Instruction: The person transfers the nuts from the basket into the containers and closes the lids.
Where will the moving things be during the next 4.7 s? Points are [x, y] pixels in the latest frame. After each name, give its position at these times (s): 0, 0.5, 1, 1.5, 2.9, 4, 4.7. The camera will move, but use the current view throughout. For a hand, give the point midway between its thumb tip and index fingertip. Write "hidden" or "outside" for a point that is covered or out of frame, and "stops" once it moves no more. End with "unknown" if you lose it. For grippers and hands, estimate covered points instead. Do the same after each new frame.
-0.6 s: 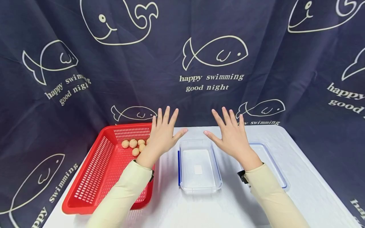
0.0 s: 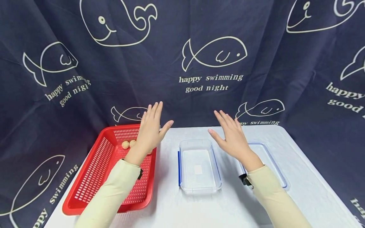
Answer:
left hand: [170, 112] [152, 108] [137, 107] [129, 110] [122, 137] [128, 145] [125, 144]
right hand: [216, 121] [221, 125] [221, 135] [219, 147] [218, 155] unknown

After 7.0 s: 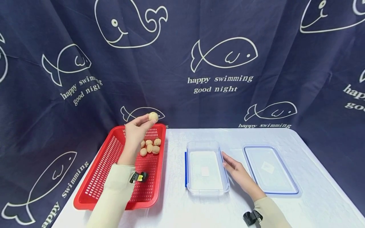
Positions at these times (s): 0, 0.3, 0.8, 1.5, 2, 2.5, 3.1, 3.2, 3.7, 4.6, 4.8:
tan walnut: [153, 117] [166, 118] [189, 127] [207, 147] [214, 159] [216, 168] [215, 178] [216, 179] [218, 181] stops
left hand: [156, 118] [168, 119] [191, 129] [211, 148] [218, 162] [219, 170] [219, 180] [219, 181] [221, 184] [222, 174] [221, 166]

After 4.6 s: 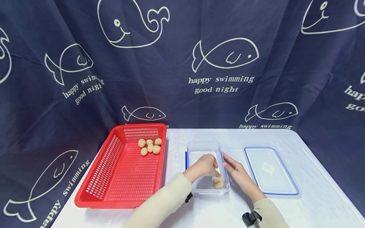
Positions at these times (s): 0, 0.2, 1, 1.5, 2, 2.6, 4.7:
tan walnut: [142, 143] [142, 143] [142, 143] [142, 143] [142, 143] [142, 143] [147, 131]
left hand: [222, 174] [221, 166] [199, 130] [174, 121] [154, 123] [144, 134] [150, 131]

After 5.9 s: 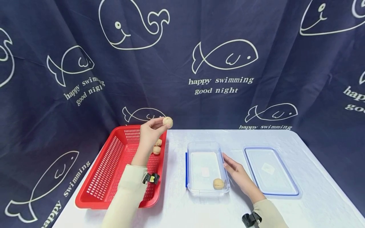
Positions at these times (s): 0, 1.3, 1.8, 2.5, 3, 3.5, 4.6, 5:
tan walnut: [168, 122] [203, 143] [211, 154] [216, 166] [216, 171] stops
left hand: [170, 123] [207, 143] [214, 155] [220, 166] [221, 171] [221, 171] [219, 144] [204, 130]

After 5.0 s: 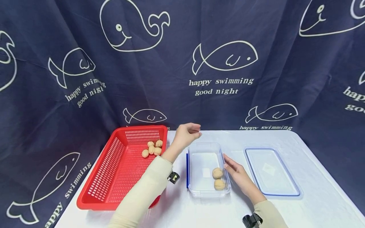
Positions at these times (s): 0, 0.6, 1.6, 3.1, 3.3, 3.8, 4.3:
tan walnut: [145, 153] [145, 153] [145, 153] [142, 149] [143, 145] [147, 141] [156, 138]
left hand: [204, 131] [172, 122] [146, 144] [146, 150] [146, 146] [149, 141] [159, 139]

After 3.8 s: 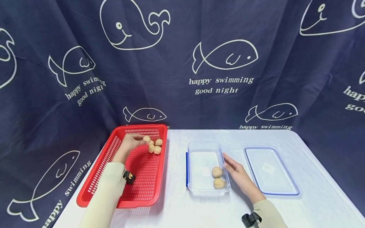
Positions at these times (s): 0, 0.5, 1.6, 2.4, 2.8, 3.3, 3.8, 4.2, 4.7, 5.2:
tan walnut: [147, 139] [156, 137] [195, 148] [208, 168] [210, 174] [210, 177] stops
left hand: [149, 140] [159, 138] [198, 149] [212, 170] [213, 174] [213, 177] [214, 175] [216, 163] [194, 129] [163, 119]

